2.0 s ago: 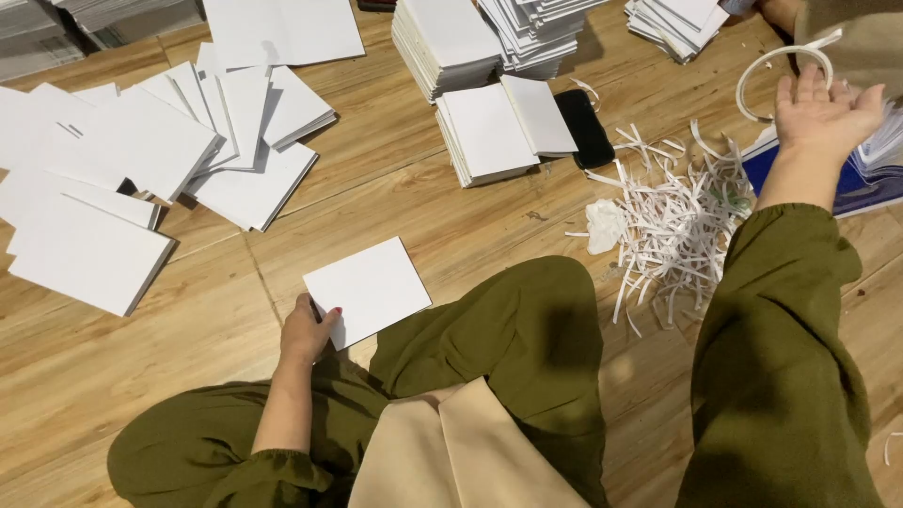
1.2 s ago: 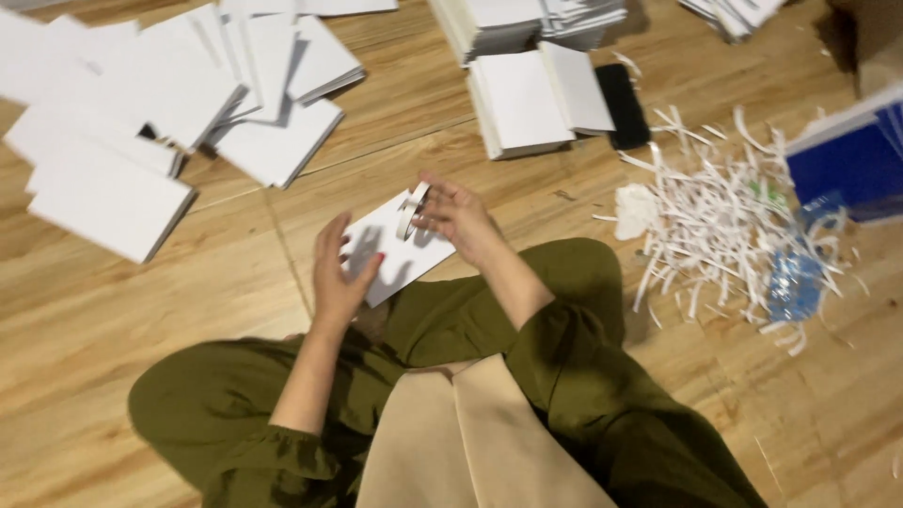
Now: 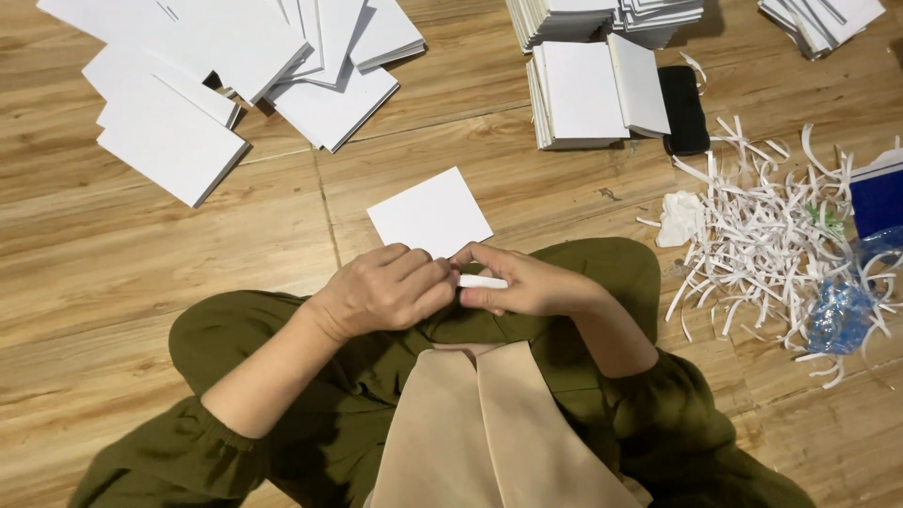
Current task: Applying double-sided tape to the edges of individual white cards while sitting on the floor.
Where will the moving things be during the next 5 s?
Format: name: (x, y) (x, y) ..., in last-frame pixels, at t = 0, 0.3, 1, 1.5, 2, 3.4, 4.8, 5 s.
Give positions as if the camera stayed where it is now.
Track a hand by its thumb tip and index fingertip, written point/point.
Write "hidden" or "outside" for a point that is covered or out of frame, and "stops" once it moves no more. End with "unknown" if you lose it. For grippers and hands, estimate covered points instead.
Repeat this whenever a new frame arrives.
white card: (430, 219) (430, 219) (418, 237) (424, 249) (403, 219) (430, 225) stops
roll of white double-sided tape: (481, 281) (482, 282) (499, 285) (478, 293) (509, 251) (452, 288) stops
left hand: (459, 282)/(440, 280) (455, 284)/(433, 278) (378, 268)/(368, 244) (394, 263)/(379, 243) (377, 276)/(387, 255) (390, 279)/(393, 272) (401, 278)/(394, 274) (400, 277)/(394, 274)
right hand: (463, 296)/(450, 277) (456, 280)/(465, 271) (476, 235)/(474, 244) (482, 234)/(469, 249) (533, 202)/(517, 216) (417, 266)/(419, 266) stops

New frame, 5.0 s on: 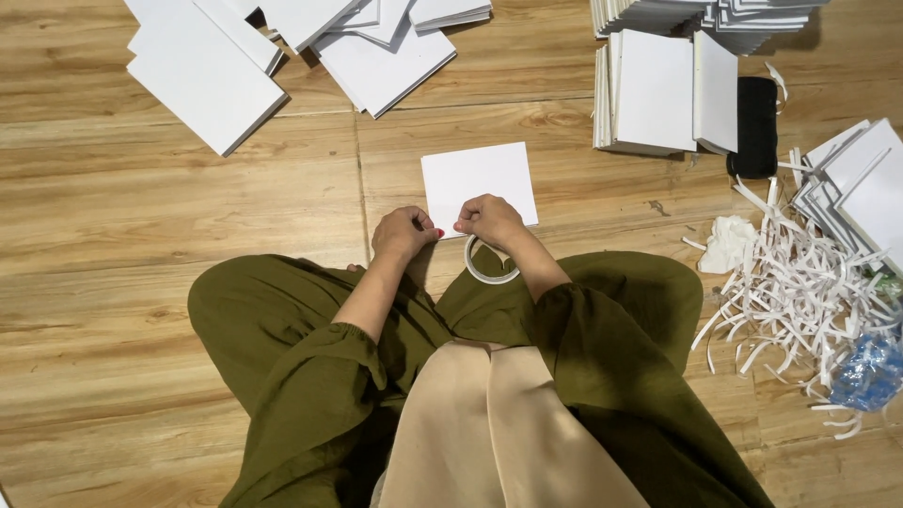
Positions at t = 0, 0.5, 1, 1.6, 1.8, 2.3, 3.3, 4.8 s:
white card: (480, 188) (479, 188) (477, 188) (484, 190) (485, 191) (484, 189) (483, 185) (459, 192)
roll of white double-sided tape: (492, 257) (493, 256) (503, 251) (574, 236) (571, 241) (569, 243) (571, 238) (508, 286)
left hand: (438, 237)/(431, 233) (438, 236)/(431, 231) (436, 237)/(427, 231) (440, 236)/(431, 231) (441, 237)/(432, 232) (440, 237)/(432, 231) (499, 278)/(497, 260) (465, 284)/(479, 252)
right hand: (459, 230)/(462, 229) (460, 231)/(462, 229) (466, 234)/(481, 225) (545, 220)/(548, 217) (542, 220)/(545, 218) (547, 215)/(546, 215) (549, 208)/(547, 208) (492, 256)/(494, 255)

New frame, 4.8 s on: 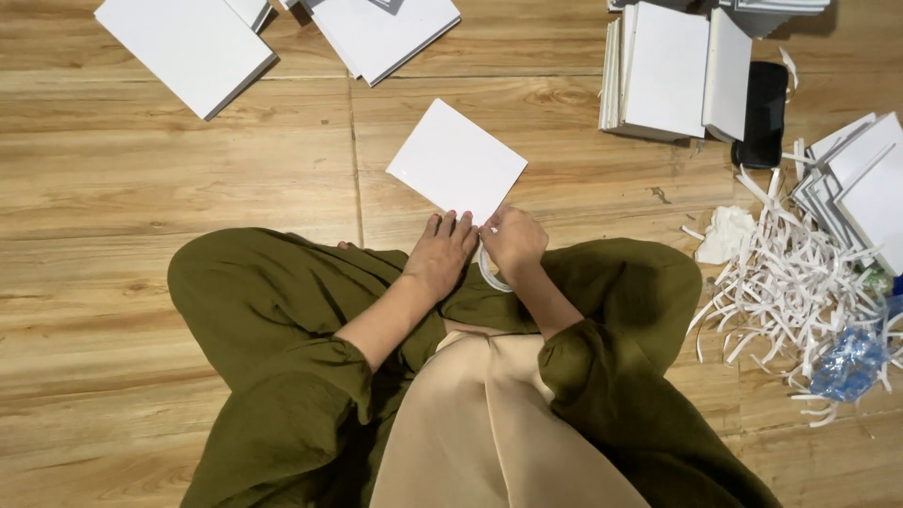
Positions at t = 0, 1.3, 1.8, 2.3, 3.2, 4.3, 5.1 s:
roll of white double-sided tape: (502, 264) (559, 191) (559, 193) (561, 185) (580, 138) (582, 142) (577, 148)
right hand: (487, 232)/(489, 231) (504, 210)/(508, 206) (505, 208)/(508, 203) (502, 207)/(506, 204) (524, 182)/(531, 176) (524, 164)/(528, 163) (523, 165)/(527, 162)

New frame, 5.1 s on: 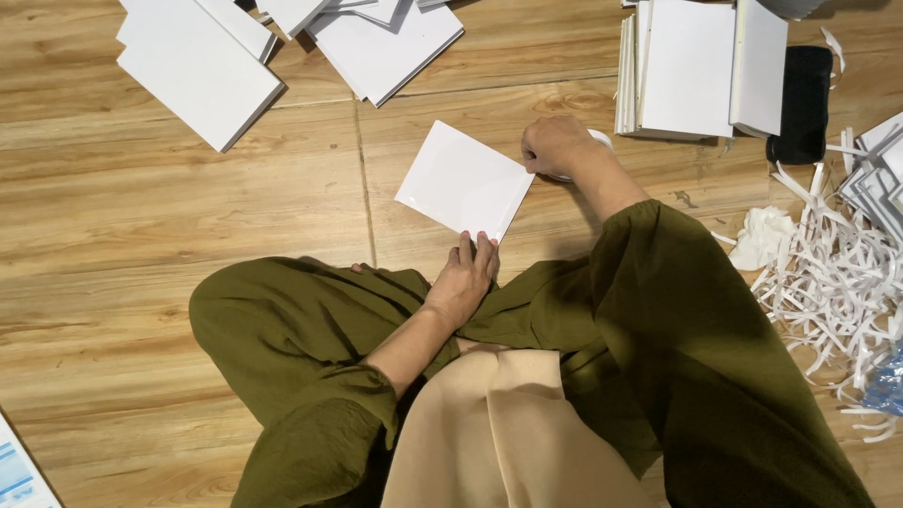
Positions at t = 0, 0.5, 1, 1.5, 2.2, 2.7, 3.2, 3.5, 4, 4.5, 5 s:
white card: (466, 183) (461, 180) (471, 163) (478, 180) stops
roll of white double-sided tape: (590, 147) (593, 146) (563, 255) (563, 254) (565, 208) (574, 216) (597, 256) (600, 265) (597, 258) (594, 261) (594, 228)
left hand: (477, 267)/(491, 240) (492, 253)/(502, 219) (485, 262)/(491, 228) (479, 275)/(491, 244) (481, 296)/(496, 245) (484, 293)/(497, 245) (493, 256)/(503, 240) (506, 239)/(498, 242) (504, 239)/(498, 242) (505, 236)/(500, 240) (502, 245)/(498, 245)
right hand: (532, 169)/(535, 165) (528, 159)/(532, 160) (509, 223)/(512, 226) (515, 233)/(515, 233) (523, 232)/(515, 230) (517, 241)/(520, 238) (532, 245)/(537, 244) (523, 251)/(536, 212) (526, 247)/(530, 244) (526, 251)/(527, 254) (524, 243)/(533, 240)

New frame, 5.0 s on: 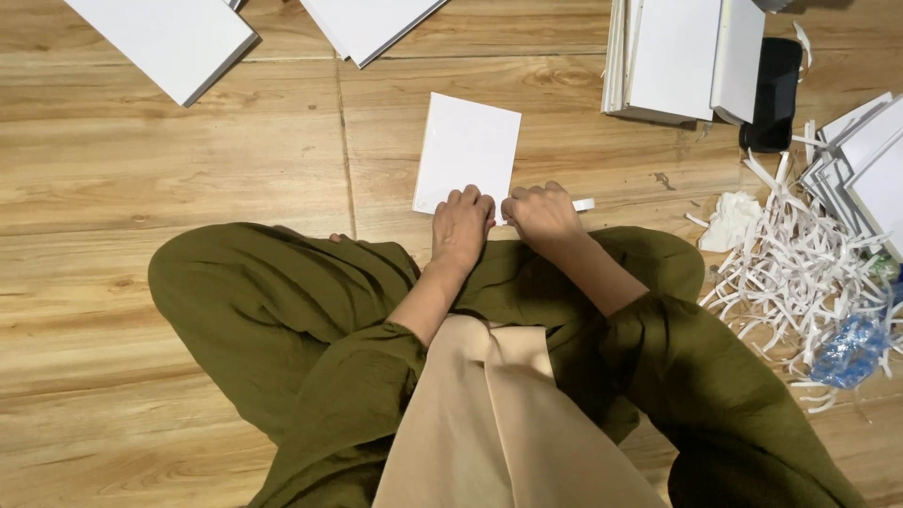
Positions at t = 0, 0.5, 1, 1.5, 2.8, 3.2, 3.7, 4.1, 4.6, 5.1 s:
roll of white double-sided tape: (578, 206) (570, 181) (578, 181) (585, 220) (579, 191) (572, 184) (566, 177) (562, 175) (553, 159) (555, 89)
right hand: (510, 220)/(519, 217) (509, 204)/(512, 208) (516, 211)/(520, 211) (514, 224)/(521, 216) (508, 215)/(518, 210) (509, 208)/(515, 210) (506, 206)/(510, 206) (503, 207)/(507, 205) (505, 205)/(499, 192) (522, 165)/(521, 149)

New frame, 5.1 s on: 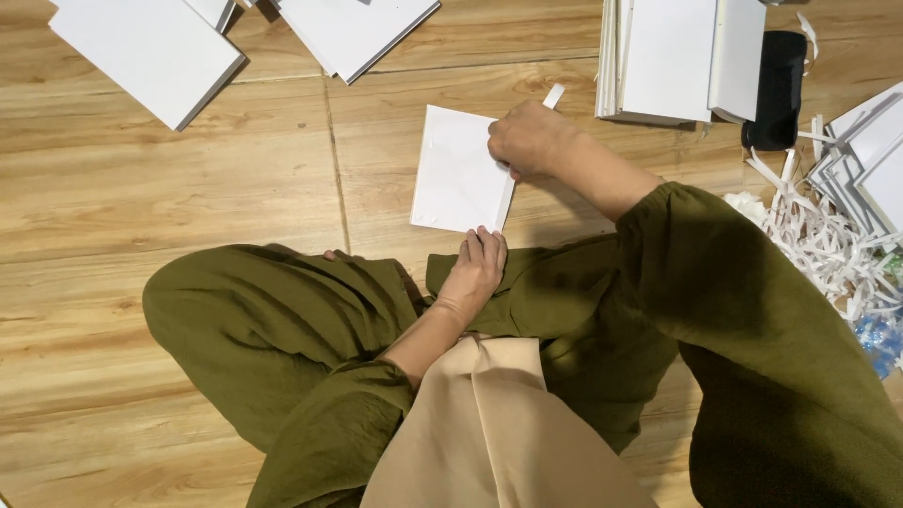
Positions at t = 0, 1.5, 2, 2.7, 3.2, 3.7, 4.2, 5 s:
white card: (466, 169) (467, 169) (466, 169) (470, 167) (472, 171) (461, 160) (461, 158) (446, 161)
roll of white double-sided tape: (552, 99) (576, 74) (575, 80) (582, 84) (606, 179) (573, 231) (550, 253) (544, 247)
left hand: (487, 250)/(492, 230) (481, 252)/(493, 226) (489, 248)/(492, 227) (492, 248)/(496, 225) (467, 246)/(485, 221) (442, 246)/(428, 196) (455, 257)/(479, 220) (461, 256)/(472, 221)
right hand: (519, 177)/(518, 161) (522, 123)/(522, 116) (518, 118)/(518, 116) (520, 111)/(521, 111) (555, 170)/(555, 169) (524, 208)/(528, 206) (488, 227)/(500, 227) (494, 217)/(494, 222)

